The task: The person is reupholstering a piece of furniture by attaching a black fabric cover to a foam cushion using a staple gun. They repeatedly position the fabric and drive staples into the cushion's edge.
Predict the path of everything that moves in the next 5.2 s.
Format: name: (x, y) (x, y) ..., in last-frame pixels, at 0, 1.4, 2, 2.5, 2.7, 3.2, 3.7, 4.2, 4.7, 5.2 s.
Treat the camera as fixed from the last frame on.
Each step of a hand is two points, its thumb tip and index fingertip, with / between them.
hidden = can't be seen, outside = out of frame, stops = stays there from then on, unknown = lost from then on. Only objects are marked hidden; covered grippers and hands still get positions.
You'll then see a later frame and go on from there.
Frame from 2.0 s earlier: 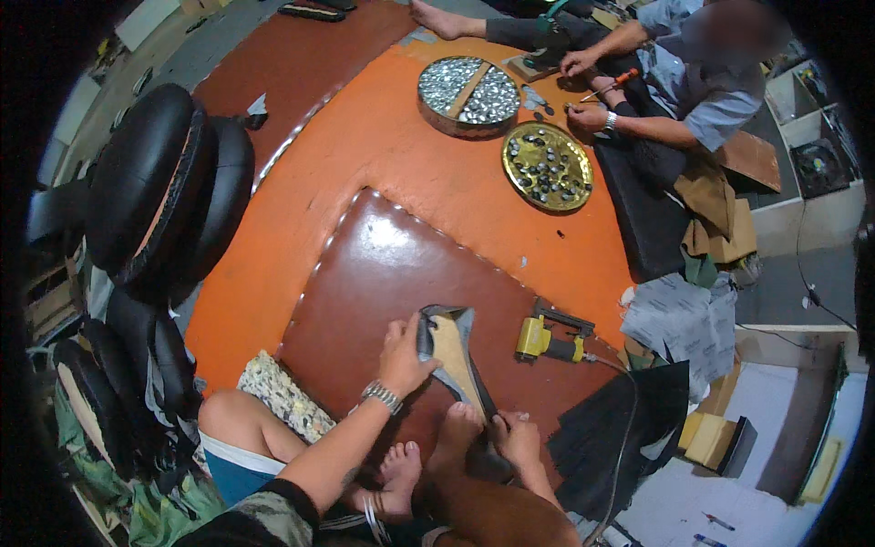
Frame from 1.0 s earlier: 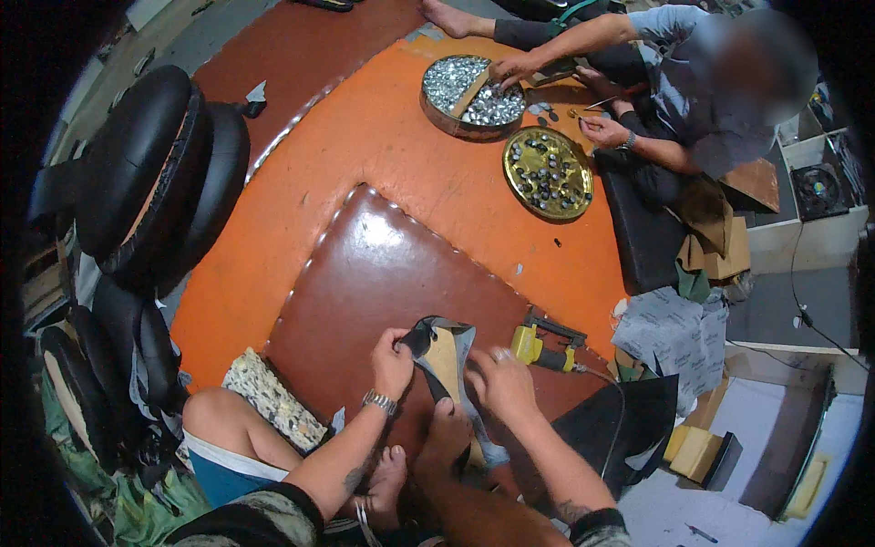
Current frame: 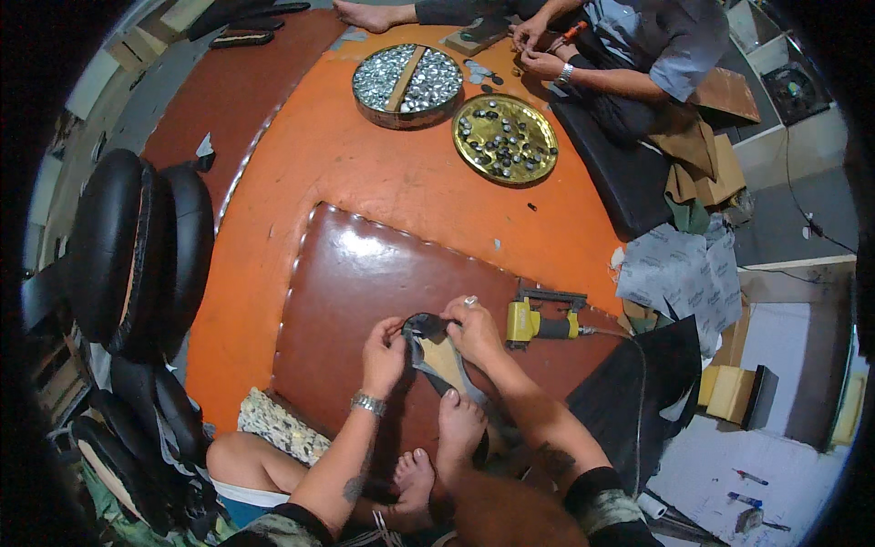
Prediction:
long padded board with black cover: (451, 372) (458, 372) (445, 376) (447, 375) (450, 376) (461, 371) (476, 375) (482, 385) (455, 369) (450, 369)
yellow pneumatic staple gun: (541, 320) (541, 320) (541, 320) (541, 320) (541, 320) (541, 320) (517, 321) (442, 334) (522, 327) (540, 341)
left hand: (399, 332)/(401, 324) (432, 344)/(412, 312) (418, 361)/(409, 340) (408, 343)/(402, 332) (412, 350)/(412, 340) (436, 344)/(431, 341) (464, 366)/(461, 356) (465, 382)/(461, 383) (417, 344)/(407, 338) (424, 328)/(406, 318)
right hand: (444, 326)/(442, 317) (506, 340)/(508, 304) (427, 341)/(414, 331) (434, 339)/(424, 327) (443, 344)/(424, 328) (503, 321)/(500, 300) (522, 345)/(518, 304) (457, 349)/(453, 326) (516, 353)/(528, 319) (454, 326)/(442, 305)

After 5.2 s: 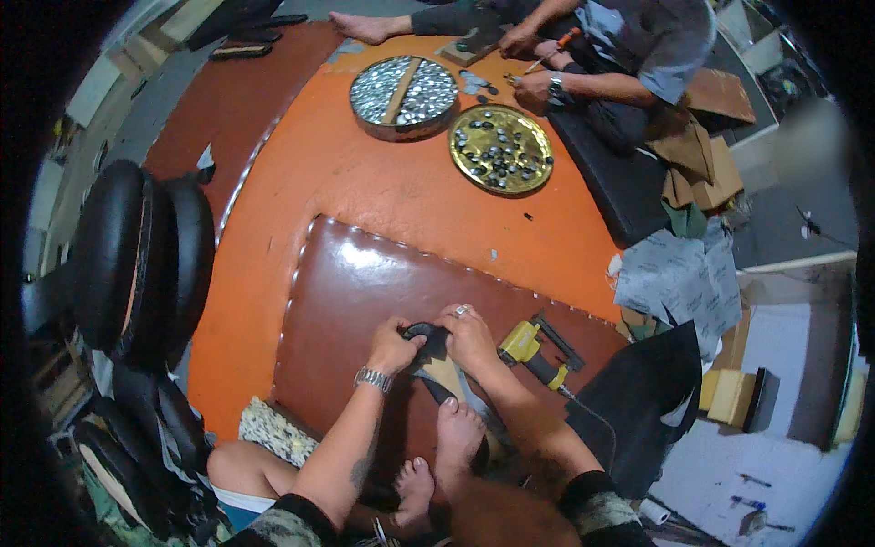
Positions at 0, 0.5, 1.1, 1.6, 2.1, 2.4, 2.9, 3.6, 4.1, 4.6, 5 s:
yellow pneumatic staple gun: (537, 350) (537, 350) (537, 346) (498, 336) (467, 332) (469, 337) (539, 330) (539, 330) (538, 325) (495, 354) (469, 351)
left hand: (423, 338)/(405, 328) (430, 329)/(401, 329) (423, 336)/(405, 330) (424, 337)/(408, 328) (427, 338)/(411, 329) (420, 340)/(405, 334) (417, 342)/(421, 361) (428, 336)/(408, 349) (420, 349)/(414, 353) stops
right hand: (452, 336)/(440, 316) (434, 348)/(428, 345) (529, 368)/(550, 330) (510, 351)/(487, 324) (479, 336)/(462, 321) (485, 345)/(469, 317) (452, 362)/(469, 342) (437, 365)/(440, 362) (535, 351)/(549, 324) (513, 366)/(492, 335) (487, 357)/(479, 338)

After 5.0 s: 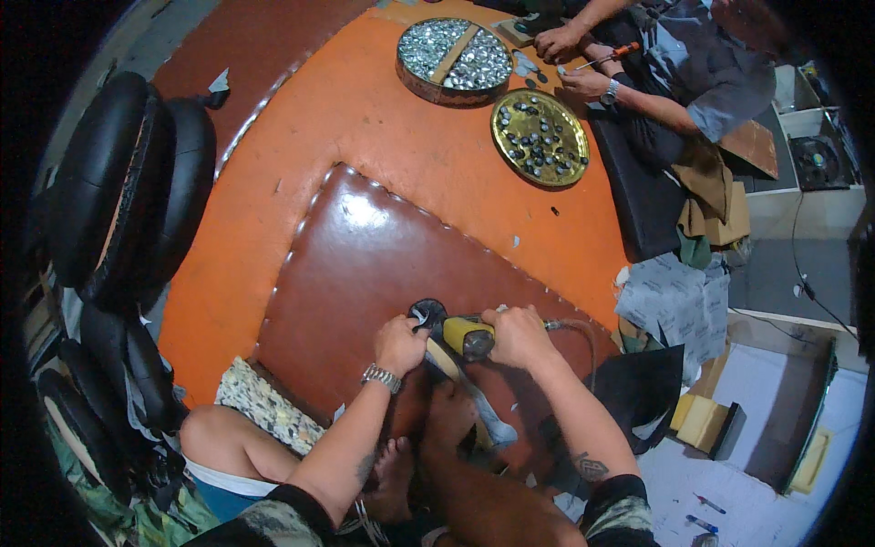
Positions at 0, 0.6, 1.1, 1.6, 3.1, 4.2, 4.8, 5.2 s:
long padded board with black cover: (448, 364) (443, 358) (443, 348) (443, 358) (459, 354) (460, 356) (458, 351) (457, 348)
yellow pneumatic staple gun: (476, 335) (537, 341) (537, 348) (537, 348) (505, 349) (520, 371) (497, 383) (497, 369)
left hand: (426, 330)/(417, 331) (431, 354)/(424, 348) (416, 332)/(424, 332) (451, 324)/(428, 343) (452, 319)/(441, 331) (468, 355)/(445, 367) (460, 355)/(441, 364) (458, 355)/(440, 361)
right hand: (491, 344)/(485, 323) (508, 372)/(537, 339) (477, 365)/(494, 360) (456, 366)/(457, 365) (512, 357)/(508, 339) (525, 380)/(520, 353) (510, 392)/(507, 373) (504, 374)/(507, 361)

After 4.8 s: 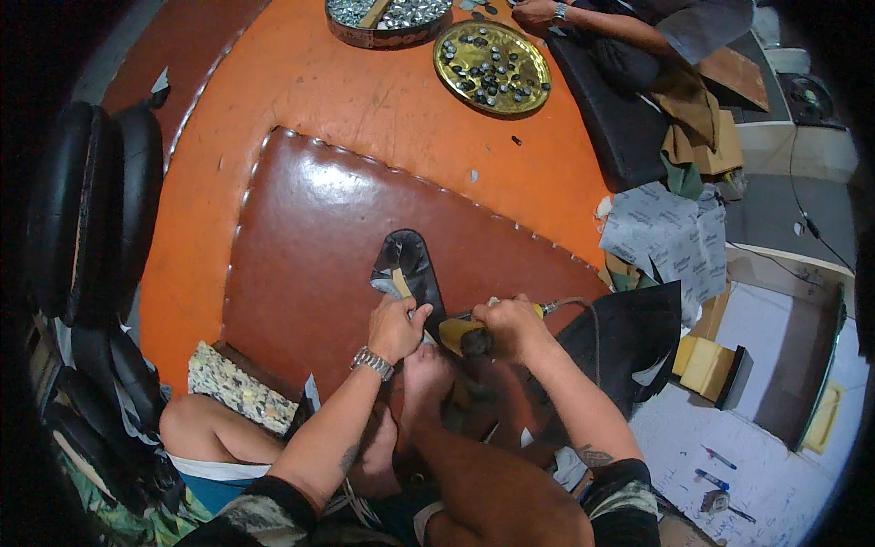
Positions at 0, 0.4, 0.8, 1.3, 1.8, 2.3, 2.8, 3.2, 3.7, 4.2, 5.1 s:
long padded board with black cover: (427, 304) (426, 300) (426, 306) (392, 275) (387, 274) (407, 320) (403, 334) (408, 332) (387, 336) stops
yellow pneumatic staple gun: (473, 334) (469, 318) (517, 297) (539, 292) (539, 292) (539, 292) (539, 292) (539, 292) (539, 292) (537, 285) (491, 290)
left hand: (429, 308)/(411, 319) (427, 307)/(410, 316) (419, 306)/(404, 316) (354, 242)/(362, 249) (384, 278)/(373, 274) (402, 303)/(394, 292) (418, 285)/(421, 280) (423, 288)/(423, 284) (435, 319)/(438, 271) (436, 314)/(445, 274) (438, 317)/(444, 277)
right hand: (488, 343)/(482, 322) (478, 324)/(480, 309) (504, 313)/(524, 279) (486, 337)/(527, 286) (464, 237)/(452, 208) (440, 320)/(452, 282) (433, 302)/(438, 288) (439, 283)/(445, 278) (445, 300)/(451, 296) (518, 304)/(534, 279) (483, 309)/(499, 292)

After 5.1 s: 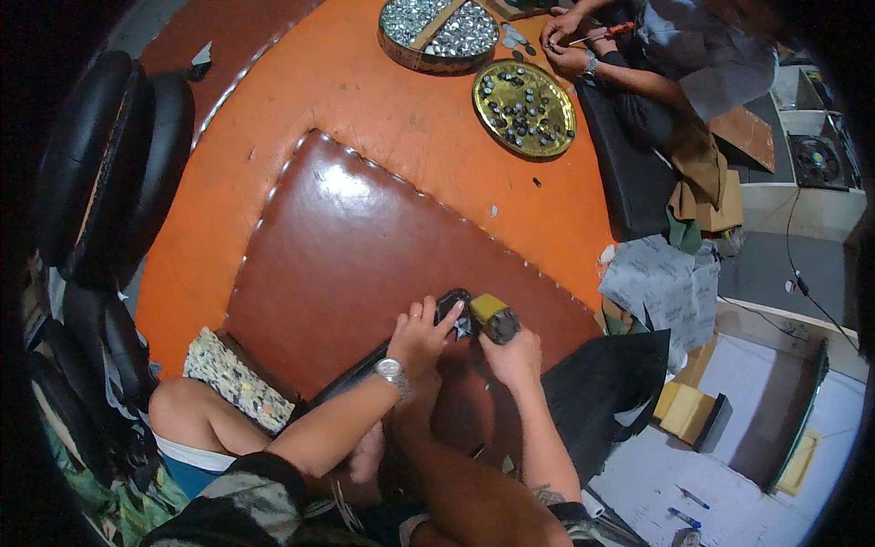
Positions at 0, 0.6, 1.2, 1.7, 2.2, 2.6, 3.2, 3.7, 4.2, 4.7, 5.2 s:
long padded board with black cover: (394, 349) (418, 332) stops
yellow pneumatic staple gun: (495, 320) (537, 366) (537, 366) (537, 366) (537, 366) (537, 366) (532, 352) (493, 325) (500, 320) (487, 330) (525, 360)
left hand: (440, 339)/(452, 302) (425, 323)/(419, 305) (431, 345)/(425, 301) (443, 335)/(453, 280) (446, 339)/(464, 286) (444, 338)/(470, 300) (444, 337)/(471, 303) (444, 338)/(465, 307) (445, 339)/(470, 306) (444, 338)/(466, 309) (396, 361)/(386, 337)
right hand: (486, 337)/(501, 323) (444, 333)/(443, 314) (445, 309)/(445, 324) (454, 303)/(447, 314) (467, 299)/(453, 315) (465, 319)/(456, 328) (520, 369)/(543, 350) (483, 338)/(494, 319) (489, 335)/(503, 325) (478, 343)/(491, 333) (501, 371)/(518, 354)

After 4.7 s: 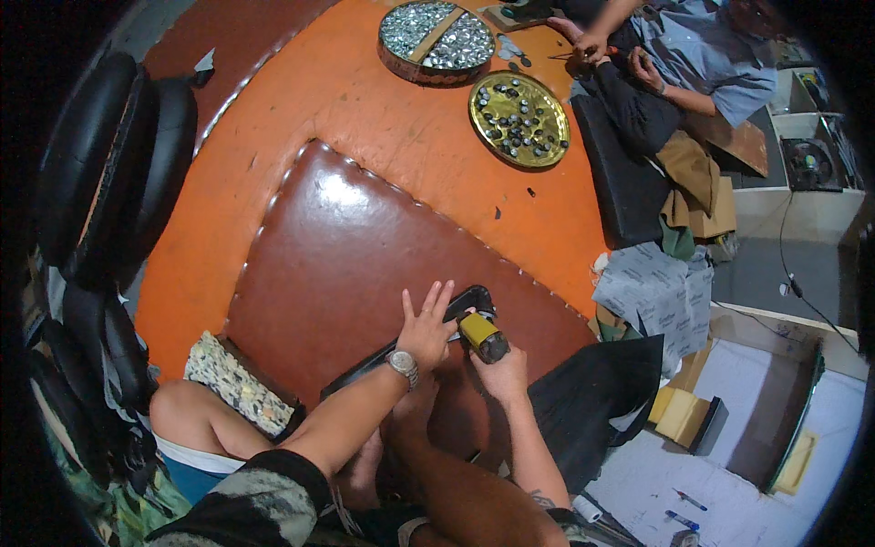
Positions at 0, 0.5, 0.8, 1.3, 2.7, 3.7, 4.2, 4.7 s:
long padded board with black cover: (413, 342) (421, 346) (447, 334) (448, 336) (440, 330) (430, 331) (432, 329) (426, 339)
yellow pneumatic staple gun: (483, 336) (519, 366) (525, 380) (525, 380) (525, 380) (500, 327) (479, 341) (492, 370)
left hand: (440, 344)/(462, 316) (393, 367)/(383, 343) (426, 340)/(414, 319) (418, 359)/(416, 321) (430, 350)/(453, 314) (437, 371)/(458, 317) (439, 345)/(447, 325) (403, 376)/(410, 347)
right hand: (473, 350)/(486, 340) (496, 377)/(513, 360) (467, 339)/(473, 323) (451, 323)/(451, 337) (459, 329)/(459, 338) (486, 343)/(496, 340) (469, 355)/(482, 354) (475, 387)/(486, 375)

